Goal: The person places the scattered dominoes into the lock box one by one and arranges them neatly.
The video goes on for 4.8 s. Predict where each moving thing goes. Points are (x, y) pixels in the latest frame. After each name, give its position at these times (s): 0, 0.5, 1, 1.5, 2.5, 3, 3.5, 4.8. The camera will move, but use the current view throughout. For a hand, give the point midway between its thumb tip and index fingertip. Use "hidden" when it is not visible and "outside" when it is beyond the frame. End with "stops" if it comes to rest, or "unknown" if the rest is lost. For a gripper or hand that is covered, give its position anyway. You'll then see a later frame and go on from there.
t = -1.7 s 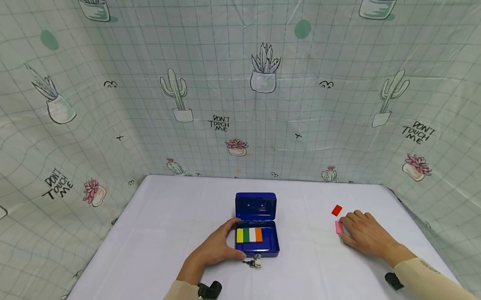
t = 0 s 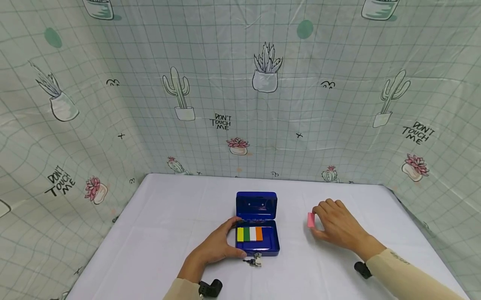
pink domino: (311, 220) (290, 220) (269, 227) (265, 232) stops
right hand: (315, 217) (294, 219) (272, 225) (268, 230) (268, 231) (267, 233) (268, 229) (316, 208)

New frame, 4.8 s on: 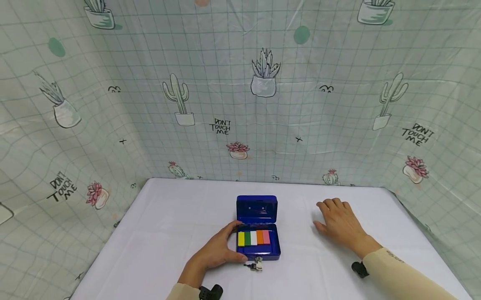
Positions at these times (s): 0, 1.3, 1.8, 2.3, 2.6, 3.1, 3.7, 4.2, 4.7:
red domino: hidden (338, 213) (336, 213) (328, 211) (320, 214) (289, 224) (272, 234) stops
right hand: (317, 212) (340, 214) (338, 212) (331, 210) (323, 213) (292, 224) (276, 233) stops

